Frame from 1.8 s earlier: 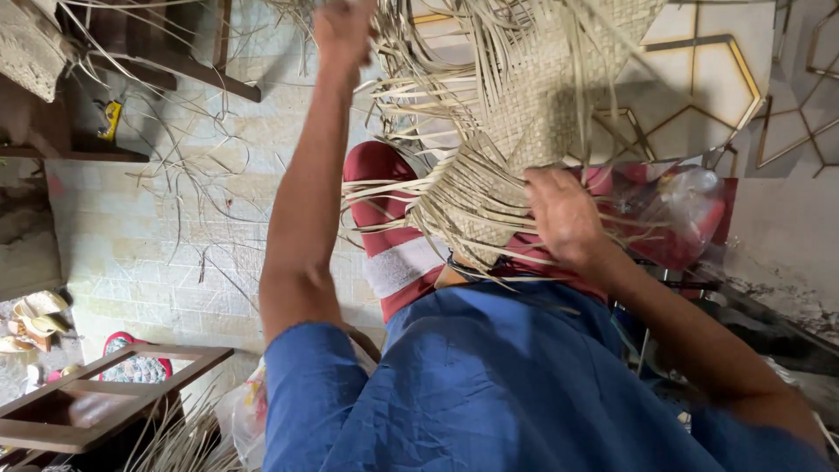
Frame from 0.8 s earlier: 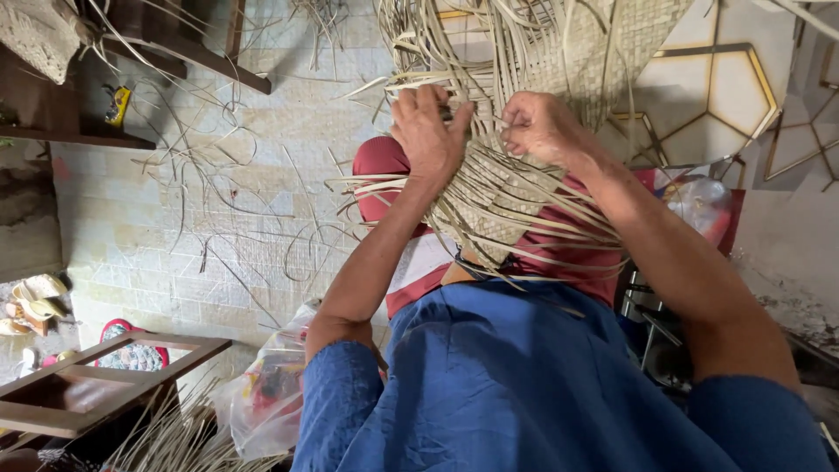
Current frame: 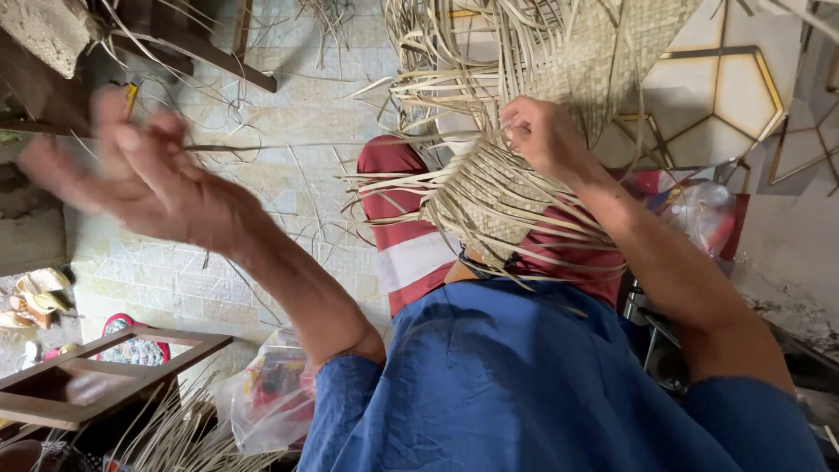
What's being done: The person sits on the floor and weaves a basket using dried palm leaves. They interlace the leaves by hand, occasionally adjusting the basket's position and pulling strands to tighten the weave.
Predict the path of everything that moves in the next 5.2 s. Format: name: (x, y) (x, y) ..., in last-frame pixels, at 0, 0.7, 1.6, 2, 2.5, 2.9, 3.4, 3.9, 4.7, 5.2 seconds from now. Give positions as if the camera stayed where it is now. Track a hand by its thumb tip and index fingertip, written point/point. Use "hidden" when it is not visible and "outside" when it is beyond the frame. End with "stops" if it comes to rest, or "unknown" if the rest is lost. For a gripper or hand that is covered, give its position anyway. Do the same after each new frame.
left hand: (143, 120)/(67, 133) (485, 137)/(474, 144) (467, 145)/(476, 150) (487, 138)/(484, 145) (489, 141)/(483, 143) (487, 141)/(466, 148) (491, 135)/(479, 146) (496, 134)/(481, 146) stops
right hand: (513, 128)/(505, 128) (516, 168)/(523, 150) (505, 108)/(524, 120) (498, 151)/(501, 162) (508, 140)/(498, 138) (501, 102)/(496, 107) (494, 151)/(501, 151) (504, 151)/(515, 153) (509, 126)/(518, 131) (505, 148)/(531, 152)

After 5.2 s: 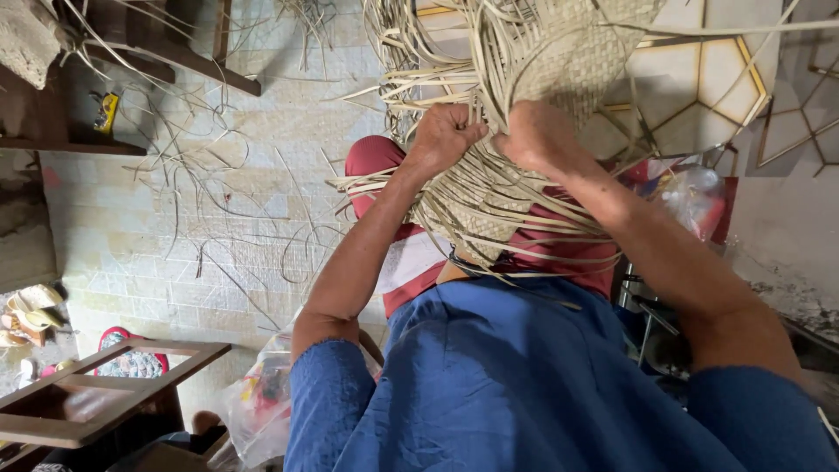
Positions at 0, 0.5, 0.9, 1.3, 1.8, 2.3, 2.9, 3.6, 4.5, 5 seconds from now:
left hand: (484, 131)/(467, 141) (487, 128)/(466, 139) (488, 129)/(466, 137) (485, 125)/(469, 138) (480, 123)/(465, 135) (493, 125)/(483, 135) (490, 118)/(480, 129) (474, 88)/(455, 108) (463, 108)/(458, 111) (258, 135)/(240, 127)
right hand: (490, 145)/(516, 147) (498, 143)/(511, 144) (492, 124)/(500, 125) (496, 97)/(507, 100) (495, 134)/(506, 146) (642, 64)/(710, 24) (512, 178)/(510, 162) (519, 148)/(509, 144) (498, 124)/(494, 116) (491, 133)/(487, 128)

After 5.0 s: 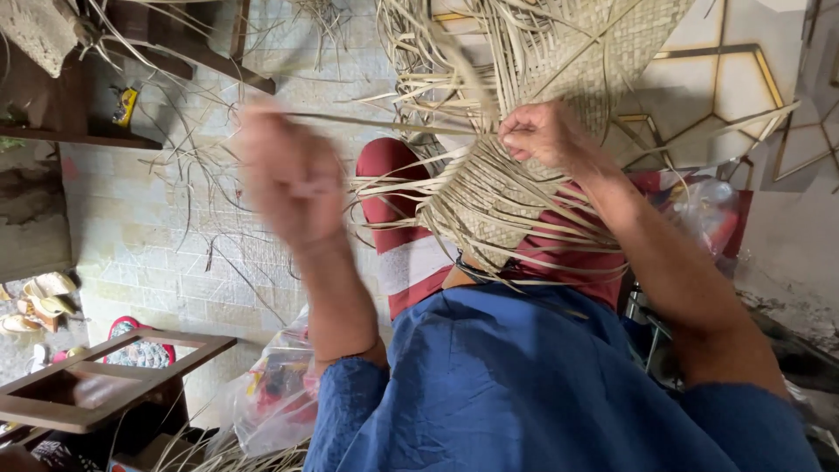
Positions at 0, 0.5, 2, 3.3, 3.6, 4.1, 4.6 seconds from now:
left hand: (272, 137)/(255, 128) (467, 119)/(480, 119) (483, 135)/(468, 134) (478, 134)/(476, 144) (482, 138)/(477, 141) (486, 144)/(478, 143) (484, 133)/(467, 145)
right hand: (501, 139)/(497, 134) (529, 115)/(525, 109) (529, 117)/(524, 111) (487, 159)/(495, 166) (499, 135)/(500, 142) (503, 124)/(493, 121) (492, 124)/(498, 129)

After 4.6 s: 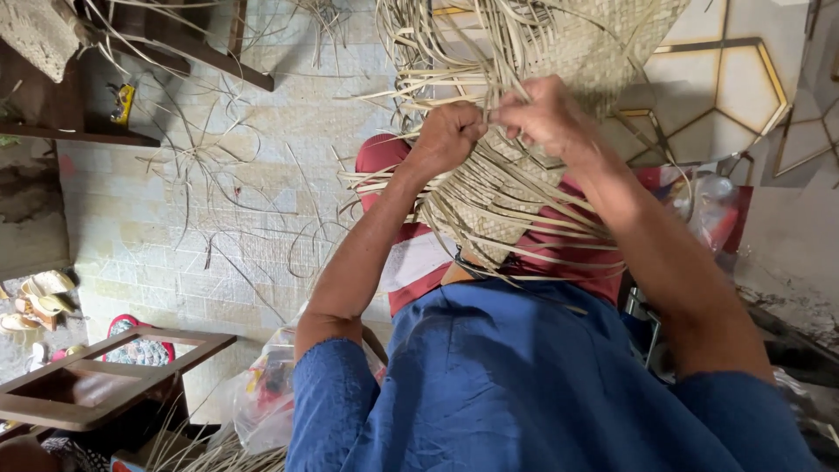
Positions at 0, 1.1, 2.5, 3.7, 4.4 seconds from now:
left hand: (484, 127)/(467, 139) (493, 131)/(465, 138) (500, 127)/(474, 134) (505, 123)/(496, 133) (493, 85)/(494, 97)
right hand: (492, 117)/(498, 122) (514, 103)/(499, 99) (516, 100)/(511, 97) (665, 68)/(739, 4) (527, 183)/(523, 172)

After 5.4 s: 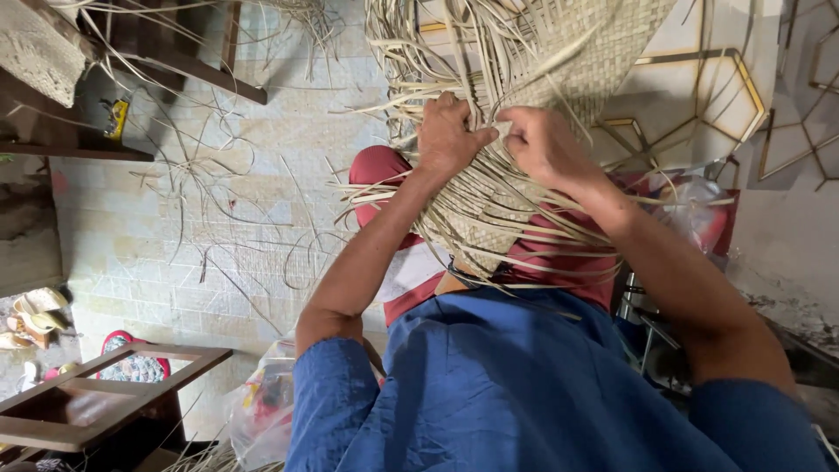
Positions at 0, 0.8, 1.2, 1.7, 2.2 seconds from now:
left hand: (495, 137)/(469, 131) (504, 145)/(498, 123) (466, 209)/(470, 173) (141, 129)/(55, 191) (475, 126)/(461, 138)
right hand: (508, 148)/(496, 132) (497, 133)/(499, 121) (494, 135)/(492, 132) (496, 92)/(479, 70) (491, 88)/(483, 86)

